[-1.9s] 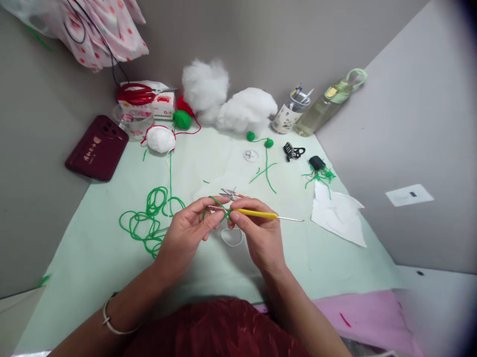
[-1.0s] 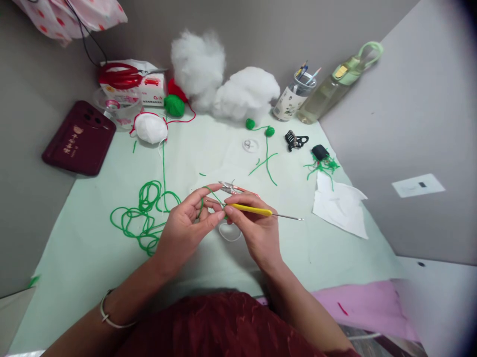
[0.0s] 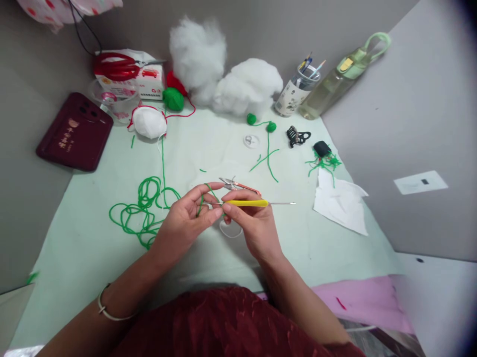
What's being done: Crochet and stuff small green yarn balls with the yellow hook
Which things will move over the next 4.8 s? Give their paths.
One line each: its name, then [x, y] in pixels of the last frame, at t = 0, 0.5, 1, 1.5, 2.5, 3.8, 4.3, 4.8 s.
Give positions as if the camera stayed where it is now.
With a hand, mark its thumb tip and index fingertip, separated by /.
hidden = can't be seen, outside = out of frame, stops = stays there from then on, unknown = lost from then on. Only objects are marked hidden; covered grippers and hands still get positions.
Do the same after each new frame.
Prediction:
yellow crochet hook: [248, 203] [246, 202] [246, 204] [246, 201] [261, 201] [270, 212] [263, 209] [264, 219]
green yarn crochet piece: [223, 208] [221, 212] [222, 214] [222, 213] [239, 209] [237, 207] [230, 206] [231, 205]
left hand: [223, 205]/[222, 186] [221, 209]/[222, 187] [222, 211]/[222, 187] [218, 208]/[223, 190] [193, 206]/[195, 202] [225, 205]/[224, 180] [229, 205]/[220, 179] [235, 210]/[228, 181]
right hand: [222, 205]/[225, 202] [220, 206]/[223, 202] [219, 207]/[221, 206] [222, 206]/[226, 204] [242, 203]/[244, 200] [240, 207]/[246, 204] [234, 203]/[239, 200] [233, 204]/[237, 204]

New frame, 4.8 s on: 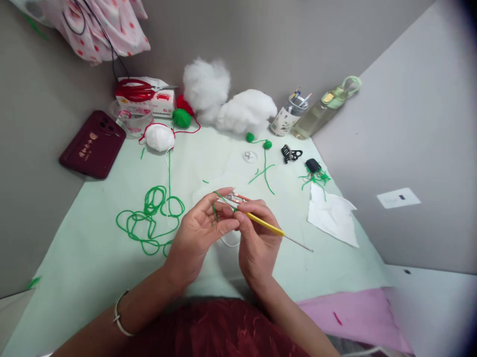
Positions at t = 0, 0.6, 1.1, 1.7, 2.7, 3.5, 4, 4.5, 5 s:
yellow crochet hook: [264, 224] [260, 222] [267, 212] [242, 262] [267, 212] [270, 236] [282, 225] [276, 209] [284, 225]
green yarn crochet piece: [235, 212] [230, 211] [227, 213] [228, 213] [232, 212] [229, 214] [224, 212] [229, 218] [227, 213]
left hand: [238, 216]/[231, 191] [230, 209]/[230, 192] [225, 212]/[228, 190] [227, 213]/[227, 192] [226, 210]/[221, 187] [231, 209]/[230, 193] [226, 208]/[231, 196] [228, 215]/[231, 193] [229, 210]/[232, 197]
right hand: [236, 211]/[240, 211] [234, 212]/[236, 209] [246, 211]/[238, 207] [235, 230]/[220, 222] [249, 210]/[239, 208] [243, 220]/[232, 215] [252, 218]/[243, 213] [256, 211]/[245, 211] [249, 218]/[238, 213]

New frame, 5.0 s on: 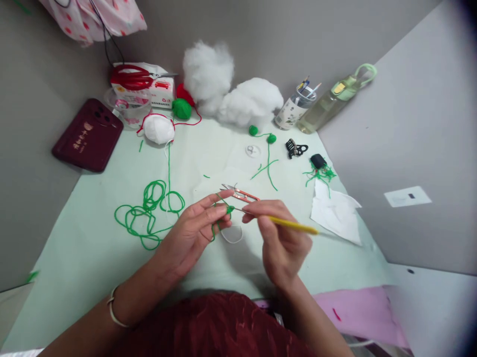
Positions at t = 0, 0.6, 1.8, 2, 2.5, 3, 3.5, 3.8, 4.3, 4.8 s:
yellow crochet hook: [291, 225] [286, 222] [277, 222] [252, 254] [283, 203] [292, 218] [270, 241] [274, 216] [246, 254] [260, 246]
right hand: [252, 216]/[241, 211] [254, 214]/[243, 209] [247, 215]/[236, 211] [240, 223]/[230, 213] [261, 206]/[248, 208] [257, 214]/[244, 209] [247, 220]/[236, 212] [253, 210]/[243, 210] [240, 225]/[225, 219] [238, 220]/[228, 211]

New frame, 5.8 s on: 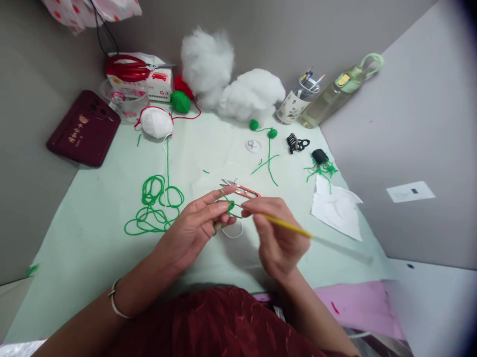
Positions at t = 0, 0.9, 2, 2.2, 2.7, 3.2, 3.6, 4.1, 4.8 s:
yellow crochet hook: [286, 226] [279, 210] [253, 248] [298, 216] [296, 217] [287, 210] [271, 238] [283, 211] [290, 208]
right hand: [251, 213]/[239, 207] [252, 204]/[242, 204] [241, 217]/[232, 209] [261, 210]/[251, 205] [262, 212]/[247, 207] [261, 208]/[248, 206] [248, 216]/[238, 207] [256, 207]/[246, 205] [267, 205]/[256, 205]

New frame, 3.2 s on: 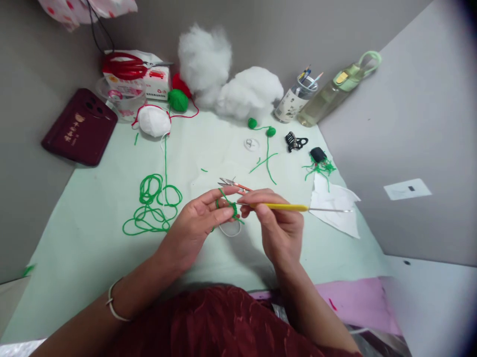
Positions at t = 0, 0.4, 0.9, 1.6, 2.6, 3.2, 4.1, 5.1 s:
yellow crochet hook: [285, 207] [269, 236] [281, 209] [288, 206] [291, 216] [291, 231] [276, 248] [280, 230]
left hand: [235, 206]/[240, 189] [234, 202]/[240, 190] [235, 204]/[237, 186] [237, 208]/[239, 190] [232, 201]/[234, 192] [233, 204]/[231, 203] [234, 207]/[231, 184] [235, 203]/[240, 190]
right hand: [259, 205]/[246, 204] [246, 214]/[236, 205] [255, 205]/[244, 203] [265, 203]/[255, 203] [264, 208]/[253, 205] [262, 217]/[250, 212] [245, 222]/[232, 214] [250, 216]/[239, 207]

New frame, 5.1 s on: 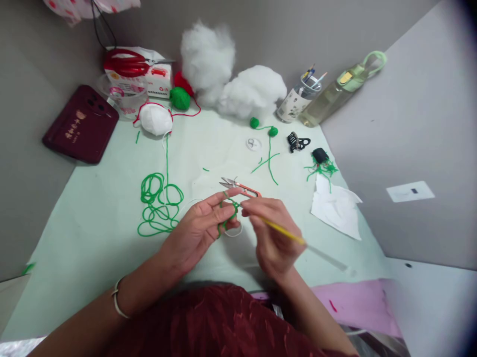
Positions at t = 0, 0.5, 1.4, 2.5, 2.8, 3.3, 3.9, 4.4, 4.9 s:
yellow crochet hook: [284, 232] [283, 210] [286, 243] [289, 221] [288, 223] [289, 230] [288, 230] [281, 244] [262, 255]
left hand: [237, 204]/[243, 191] [239, 208]/[238, 189] [233, 206]/[230, 189] [232, 207]/[232, 186] [233, 205]/[232, 189] [230, 203]/[229, 189] [229, 207]/[231, 192] [228, 208]/[235, 200] [237, 210]/[232, 183]
right hand: [253, 217]/[243, 208] [258, 206]/[248, 202] [252, 223]/[239, 216] [261, 213]/[250, 209] [262, 212]/[249, 209] [257, 217]/[246, 211] [256, 217]/[245, 212] [248, 225]/[236, 218] [240, 225]/[232, 214]

